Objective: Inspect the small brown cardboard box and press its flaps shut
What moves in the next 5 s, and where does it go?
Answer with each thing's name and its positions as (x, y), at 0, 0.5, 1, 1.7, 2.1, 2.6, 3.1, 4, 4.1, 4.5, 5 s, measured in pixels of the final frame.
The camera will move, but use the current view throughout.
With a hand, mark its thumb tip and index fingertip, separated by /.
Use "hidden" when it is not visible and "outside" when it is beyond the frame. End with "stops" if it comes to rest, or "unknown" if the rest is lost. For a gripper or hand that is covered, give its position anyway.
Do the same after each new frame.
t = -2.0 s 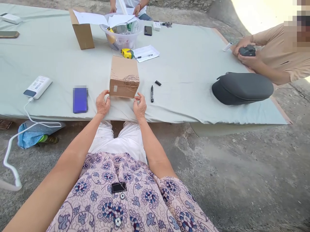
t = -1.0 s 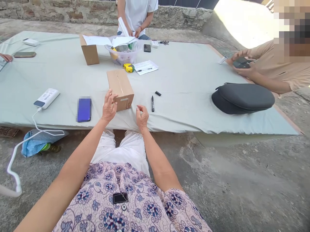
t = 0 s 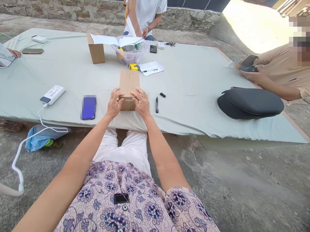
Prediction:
small brown cardboard box: (129, 89) (130, 89) (134, 94) (133, 95) (131, 95) stops
black marker pen: (157, 105) (157, 105) (157, 105) (157, 105) (156, 103) (159, 107) (141, 116) (153, 105) (152, 105) (154, 106) (151, 104)
left hand: (123, 99)/(123, 96) (124, 98)/(123, 95) (118, 107)/(119, 106) (123, 100)/(120, 92) (123, 101)/(122, 95) (126, 108)/(120, 96) (126, 108)/(119, 96) (133, 107)/(123, 91) (138, 107)/(130, 92) (138, 105)/(131, 94) (121, 111)/(117, 105)
right hand: (132, 97)/(130, 93) (138, 97)/(133, 93) (143, 103)/(144, 97) (141, 105)/(143, 99) (155, 106)/(155, 103) (156, 109)/(159, 104) (137, 114)/(137, 114) (147, 108)/(151, 103) (146, 109)/(149, 105) (149, 106)/(152, 103) (143, 109)/(148, 101)

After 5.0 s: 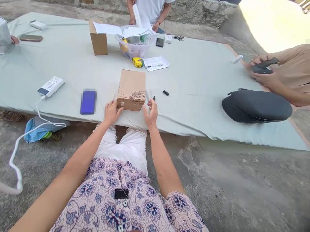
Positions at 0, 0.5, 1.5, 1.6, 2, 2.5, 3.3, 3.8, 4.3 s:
small brown cardboard box: (132, 90) (128, 91) (129, 91) (129, 91) (129, 91) (129, 97) (130, 94) (128, 90) (129, 90)
left hand: (121, 108)/(117, 101) (119, 108)/(115, 102) (119, 109)/(116, 104) (119, 109)/(116, 104) (119, 109)/(116, 104) (119, 111)/(116, 105) (119, 106)/(115, 101) (119, 111)/(114, 101) (96, 108)/(79, 100)
right hand: (143, 107)/(149, 99) (134, 105)/(139, 98) (152, 105)/(155, 100) (152, 107)/(153, 103) (155, 107)/(153, 102) (136, 116)/(138, 111) (138, 111)/(142, 104) (133, 116)/(138, 107) (138, 117)/(139, 112)

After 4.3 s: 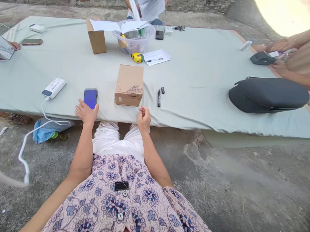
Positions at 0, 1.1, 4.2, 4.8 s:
smartphone with blue screen: (90, 100) (96, 102) (88, 100) (88, 100)
left hand: (98, 106)/(81, 99) (93, 105)/(94, 104) unknown
right hand: (140, 112)/(141, 107) (142, 112)/(142, 108) (134, 93)/(137, 86) (134, 95)/(137, 86)

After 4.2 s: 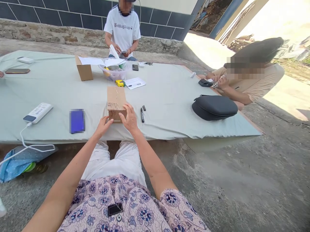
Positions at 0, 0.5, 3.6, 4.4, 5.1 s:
small brown cardboard box: (117, 104) (118, 103) (120, 105) (108, 107) (112, 106)
right hand: (121, 112)/(123, 106) (121, 114)/(123, 106) (143, 182)/(143, 185) (125, 115)/(121, 116) (123, 123)/(121, 114)

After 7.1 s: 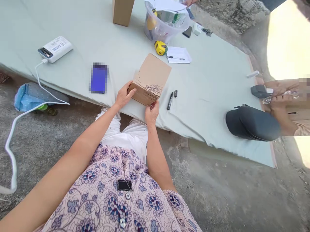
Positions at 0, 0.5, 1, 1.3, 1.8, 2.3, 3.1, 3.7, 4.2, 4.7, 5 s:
small brown cardboard box: (150, 79) (148, 75) (147, 74) (148, 73) (148, 75) (148, 76) (156, 80) (154, 71) stops
left hand: (135, 89)/(134, 82) (136, 86)/(133, 81) (133, 90)/(131, 82) (133, 90)/(131, 81) (134, 91)/(132, 82) (133, 92)/(132, 81) (139, 99)/(138, 95) (127, 86)/(127, 86) (154, 87)/(152, 73) (149, 89)/(149, 74) (149, 90)/(149, 77)
right hand: (147, 106)/(153, 97) (147, 104)/(151, 94) (145, 103)/(151, 93) (145, 103)/(152, 93) (145, 104)/(151, 94) (145, 105)/(151, 96) (161, 101)/(170, 91) (149, 88)/(153, 79) (153, 94)/(160, 81) (151, 97)/(159, 83) (149, 99)/(158, 85)

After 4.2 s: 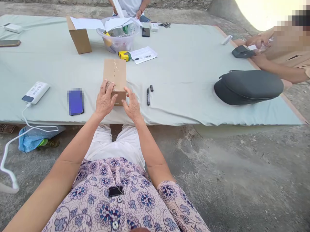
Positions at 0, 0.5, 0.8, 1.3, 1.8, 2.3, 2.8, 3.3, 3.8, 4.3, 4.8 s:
small brown cardboard box: (115, 80) (115, 81) (115, 81) (118, 82) (116, 90) (120, 92) (120, 92) (119, 90) (117, 87) (121, 93) (118, 91)
left hand: (119, 95)/(115, 84) (118, 97)/(114, 85) (118, 98)/(114, 87) (113, 104)/(112, 93) (110, 107)/(106, 100) (109, 111)/(106, 99) (108, 111)/(106, 100) (106, 110)/(105, 100) (106, 108)/(104, 101) (105, 110)/(106, 101) (105, 111)/(107, 100)
right hand: (123, 99)/(123, 88) (123, 103)/(124, 89) (122, 105)/(125, 91) (125, 110)/(131, 99) (127, 103)/(127, 98) (129, 110)/(134, 99) (131, 110)/(132, 105) (131, 109)/(130, 104) (131, 108)/(129, 103) (132, 109)/(132, 103) (132, 110)/(133, 104)

